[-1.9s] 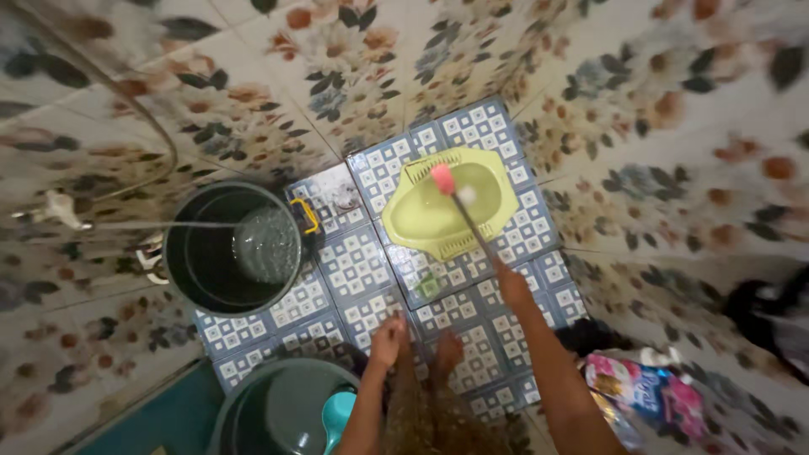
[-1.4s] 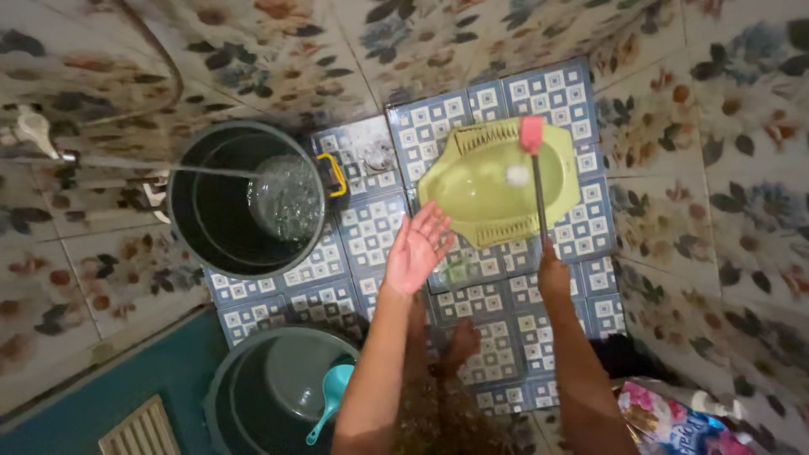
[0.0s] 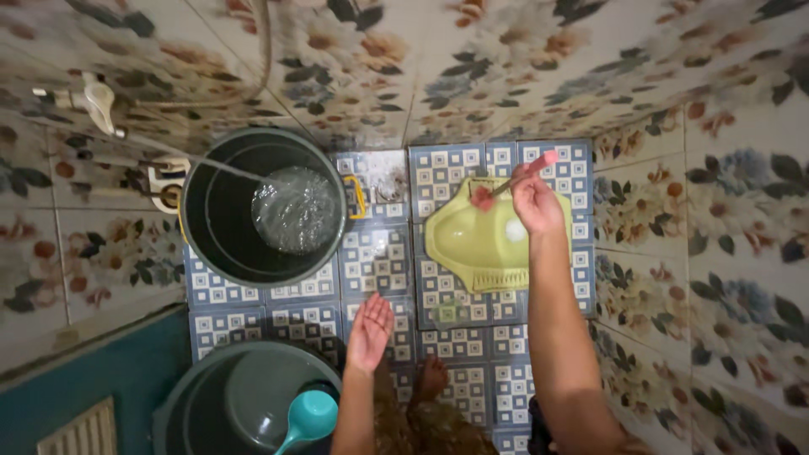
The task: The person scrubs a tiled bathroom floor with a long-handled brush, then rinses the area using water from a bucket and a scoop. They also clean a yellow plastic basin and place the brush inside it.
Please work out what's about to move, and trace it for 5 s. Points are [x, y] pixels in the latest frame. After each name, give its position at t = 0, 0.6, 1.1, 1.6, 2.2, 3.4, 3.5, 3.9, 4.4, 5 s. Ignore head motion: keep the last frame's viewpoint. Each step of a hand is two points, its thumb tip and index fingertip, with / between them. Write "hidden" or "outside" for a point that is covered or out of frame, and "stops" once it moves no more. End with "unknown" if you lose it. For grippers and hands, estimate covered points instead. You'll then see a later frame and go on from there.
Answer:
pink long-handled scrub brush: [508, 185] [469, 144] [464, 136] [506, 131] stops
turquoise plastic water scoop: [310, 418] [310, 418] [310, 418] [310, 418] [310, 418] [306, 373] [305, 349] [311, 178] [286, 208] [67, 263]
left hand: [360, 304]/[377, 294] [354, 286]/[371, 279] [351, 287]/[367, 279] [350, 295]/[365, 284] [355, 418]/[358, 416] [296, 367]/[295, 360] [285, 349]/[282, 343] [291, 299]/[295, 294] [295, 279]/[303, 275] [195, 215]/[198, 211]
right hand: [532, 171]/[530, 166] [501, 127]/[511, 120] [494, 112]/[475, 104] [514, 146]/[483, 140] [360, 373]/[361, 371] [325, 349]/[312, 333] [335, 326]/[329, 313] [364, 181]/[347, 163] [331, 212]/[334, 205] [197, 280]/[163, 249]

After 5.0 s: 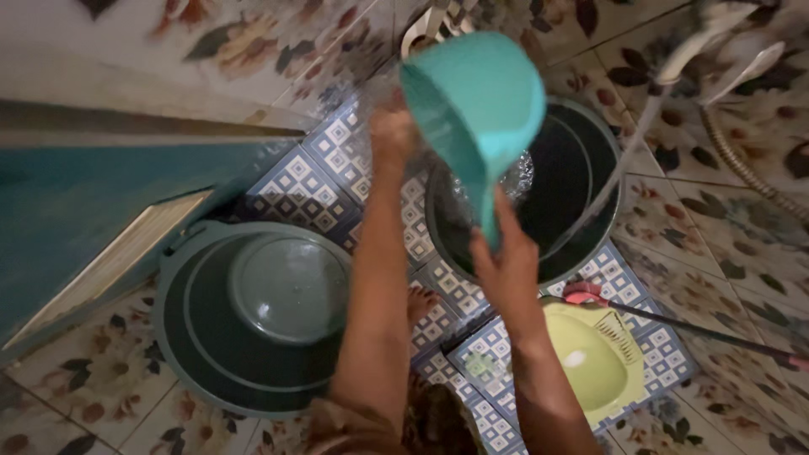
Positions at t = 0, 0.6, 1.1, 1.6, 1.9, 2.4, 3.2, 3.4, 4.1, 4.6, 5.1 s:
pink long-handled scrub brush: [695, 329] [695, 329] [695, 329] [695, 329] [695, 329] [695, 329] [695, 329] [695, 329] [658, 323] outside outside
turquoise plastic water scoop: [477, 116] [537, 166] [469, 203] [484, 212] [461, 220] [392, 195] [301, 300] stops
left hand: [393, 103]/[403, 105] [386, 160]/[396, 180] [389, 246]/[395, 262] [429, 234]/[427, 251] [445, 257]/[440, 250] [417, 259]/[413, 255] [396, 321]/[390, 313] [447, 321]/[444, 314] [651, 355]/[647, 349] [532, 440]/[519, 422] outside
right hand: [477, 227]/[499, 176] [511, 228]/[528, 205] [479, 237]/[487, 224] [507, 300]/[518, 266] [482, 310]/[488, 281] [431, 279]/[437, 260] [405, 324]/[410, 301] [519, 325]/[524, 309] [647, 308]/[645, 310] outside outside

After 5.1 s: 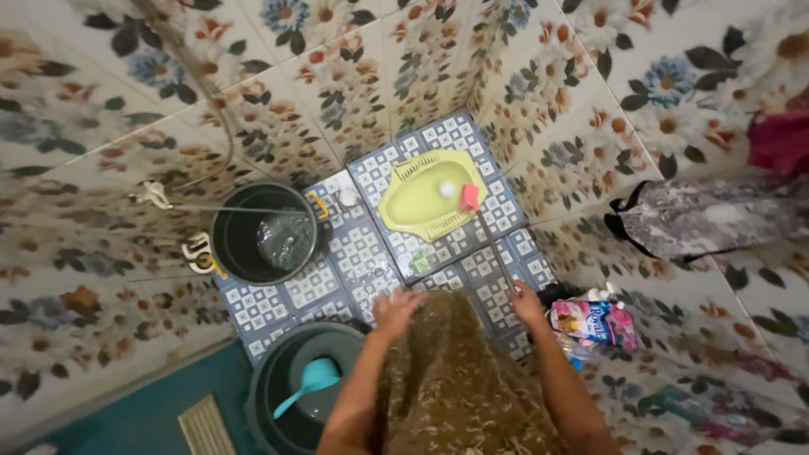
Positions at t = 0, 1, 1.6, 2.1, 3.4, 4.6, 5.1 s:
pink long-handled scrub brush: [493, 246] [518, 247] [542, 220] [527, 212] [483, 193] [461, 192] [463, 190]
left hand: [411, 311]/[425, 293] [493, 339]/[494, 324] [517, 340]/[514, 323] [479, 346]/[480, 331] [454, 257]/[452, 256] [397, 223]/[395, 223] [401, 247]/[395, 246]
right hand: [503, 288]/[508, 275] [527, 282]/[525, 272] [554, 248]/[552, 237] [536, 228]/[537, 234] [487, 202]/[487, 204] [483, 205]/[482, 199] [473, 204]/[472, 201]

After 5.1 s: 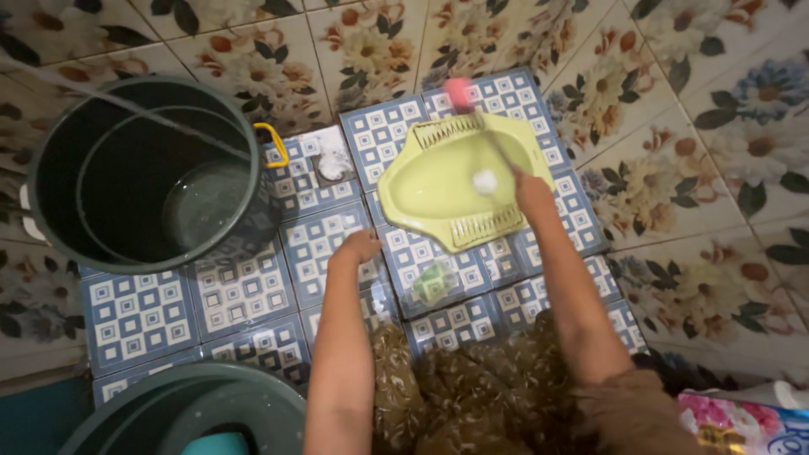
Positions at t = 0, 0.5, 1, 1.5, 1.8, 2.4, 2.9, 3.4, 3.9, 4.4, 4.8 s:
pink long-handled scrub brush: [498, 148] [438, 163] [439, 162] [385, 180] [387, 175] [383, 180] [373, 192] [421, 154] [451, 144] [438, 198] [432, 190]
left hand: [382, 241]/[374, 239] [388, 242]/[375, 243] [389, 239]/[376, 239] [379, 236]/[375, 232] [372, 239]/[369, 236] [375, 237]/[370, 233] [371, 231]/[366, 229] [371, 231]/[362, 229] [369, 225]/[359, 223] [390, 253]/[382, 244] [380, 260]/[372, 255]
right hand: [511, 177]/[508, 174] [470, 188]/[462, 174] [458, 207]/[449, 185] [416, 230]/[414, 206] [412, 214]/[410, 198] [412, 224]/[408, 200] [408, 220]/[404, 192] [451, 203]/[438, 178] [479, 183]/[478, 173] [473, 234]/[463, 206] [472, 216]/[466, 205]

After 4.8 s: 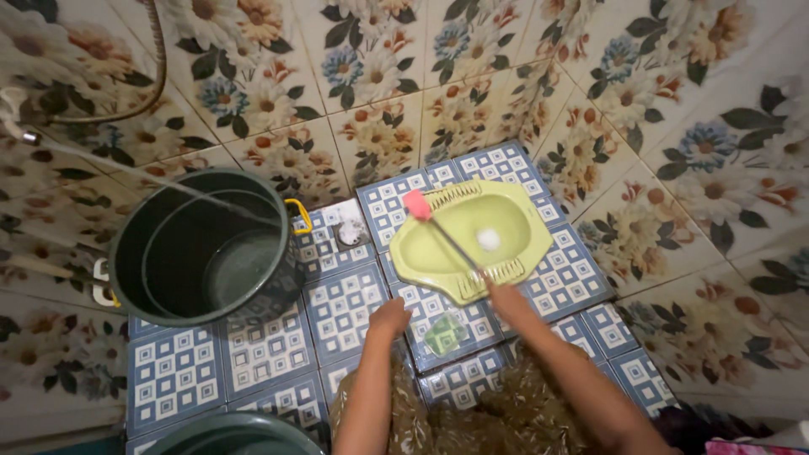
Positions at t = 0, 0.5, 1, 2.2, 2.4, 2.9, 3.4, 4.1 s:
pink long-handled scrub brush: [460, 252] [500, 231] [472, 241] [479, 235] [531, 225] [482, 234] [505, 225] [476, 250]
right hand: [497, 278]/[491, 268] [508, 274]/[500, 251] [506, 272]/[501, 263] [512, 268]/[502, 245] [532, 264]/[527, 244] [521, 270]/[515, 248] [520, 275]/[515, 250] [515, 288]/[503, 263]

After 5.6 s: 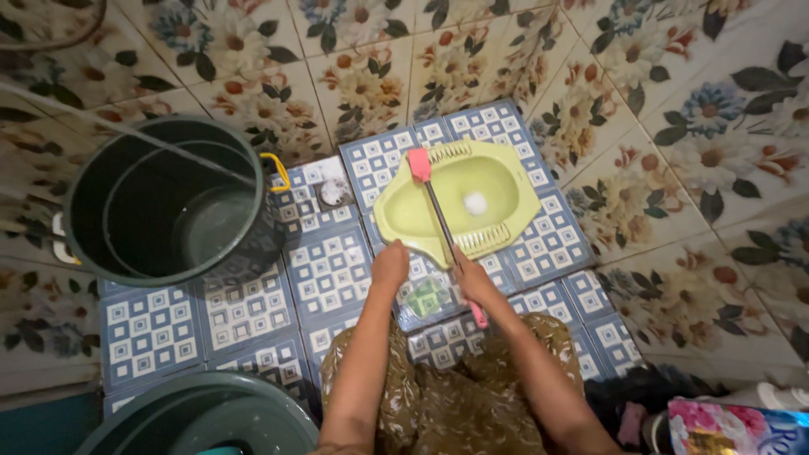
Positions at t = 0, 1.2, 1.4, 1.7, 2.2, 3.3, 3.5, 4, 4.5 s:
pink long-handled scrub brush: [444, 227] [458, 212] [450, 211] [443, 205] [445, 204] [517, 200] [552, 216] [518, 196] [520, 194]
left hand: [404, 251]/[400, 254] [455, 254]/[466, 268] [457, 258]/[464, 275] [449, 256]/[433, 250] [438, 262]/[445, 216] [402, 253]/[405, 246] [405, 254]/[408, 248] [508, 275]/[519, 289] [515, 282]/[513, 298]
right hand: [457, 272]/[457, 250] [458, 235]/[457, 242] [449, 234]/[455, 226] [443, 239]/[449, 210] [476, 241]/[486, 212] [526, 223]/[526, 220] [553, 238]/[555, 225] [515, 230]/[506, 231] [513, 240]/[506, 249]

